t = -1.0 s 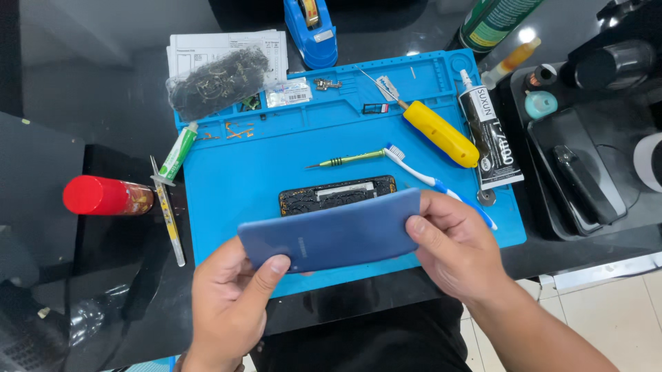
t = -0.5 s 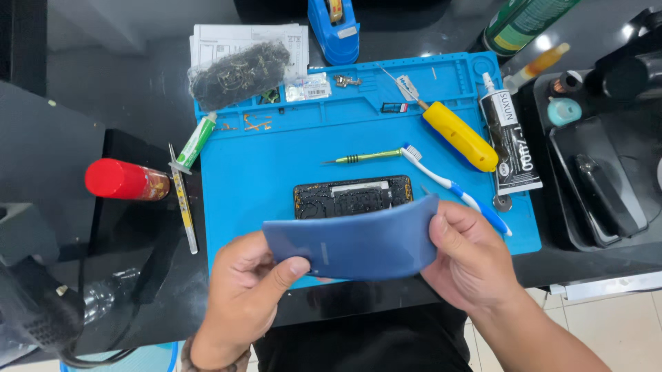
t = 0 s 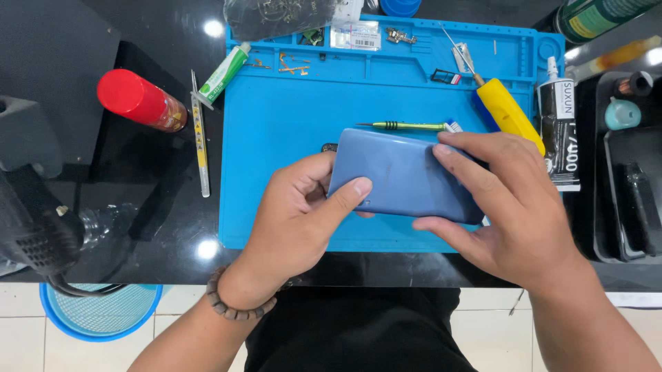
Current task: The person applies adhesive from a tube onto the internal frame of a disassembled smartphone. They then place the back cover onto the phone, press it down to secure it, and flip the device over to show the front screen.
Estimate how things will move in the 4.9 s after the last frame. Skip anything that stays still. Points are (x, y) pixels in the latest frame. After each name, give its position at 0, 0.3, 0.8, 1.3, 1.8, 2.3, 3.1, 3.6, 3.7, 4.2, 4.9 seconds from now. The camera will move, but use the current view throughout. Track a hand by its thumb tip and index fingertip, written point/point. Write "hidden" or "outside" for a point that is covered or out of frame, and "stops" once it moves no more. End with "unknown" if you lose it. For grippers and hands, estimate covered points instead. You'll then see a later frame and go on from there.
blue phone back cover: (405, 176) (401, 169) (381, 171) (378, 173) (380, 173) (382, 173) (396, 204) (411, 228) (412, 229) (417, 230) (378, 213)
black smartphone body: (329, 149) (329, 149) hidden hidden hidden hidden (400, 194) (416, 216) (418, 216) (423, 211) (382, 207)
left hand: (367, 184)/(374, 185) (311, 168)/(308, 129) (321, 190)/(336, 162) (331, 192)/(339, 164) (333, 193)/(339, 165) (343, 182)/(342, 147) (371, 203)/(367, 189) (373, 228)/(369, 209) (368, 229)/(367, 206) (358, 232)/(360, 204) (324, 216)/(328, 195)
right hand: (414, 226)/(442, 150) (406, 212)/(425, 148) (389, 210)/(397, 151) (389, 213)/(394, 153) (394, 206)/(395, 158) (398, 207)/(411, 146) (425, 209)/(434, 192) (456, 226)/(457, 215) (460, 226)/(460, 216) (467, 225)/(469, 215) (438, 220)/(425, 213)

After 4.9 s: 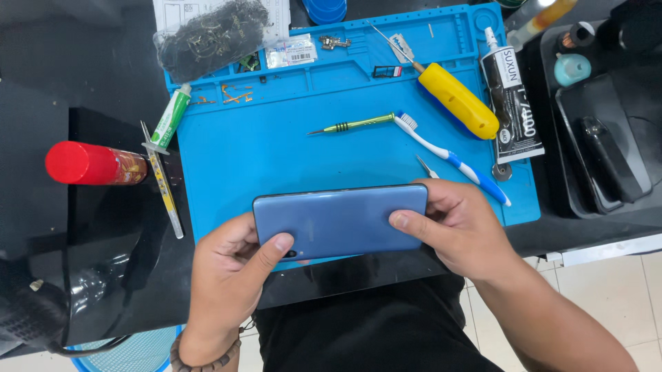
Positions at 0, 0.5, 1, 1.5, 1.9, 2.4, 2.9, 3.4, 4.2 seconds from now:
blue phone back cover: (339, 222) (336, 208) hidden hidden hidden hidden hidden hidden hidden
black smartphone body: (339, 217) (336, 206) (321, 201) (319, 199) (316, 188) (305, 190) (266, 177) (272, 172) (221, 244)
blue tape dispenser: (325, 10) (325, 10) (325, 10) (325, 10) (325, 10) (325, 10) (325, 10) outside (259, 176)
left hand: (286, 238)/(290, 215) (294, 227)/(293, 208) (249, 214)/(269, 179) (303, 210)/(290, 171) (325, 195)/(309, 170) (317, 189)/(315, 186) (280, 172)/(249, 138) (281, 164)/(251, 124) (236, 238)/(194, 195)
right hand: (397, 218)/(386, 212) (393, 219)/(378, 203) (387, 234)/(376, 214) (385, 225)/(373, 186) (367, 213)/(374, 226) (355, 219)/(350, 211) (372, 167)/(363, 122) outside (275, 224)/(280, 173)

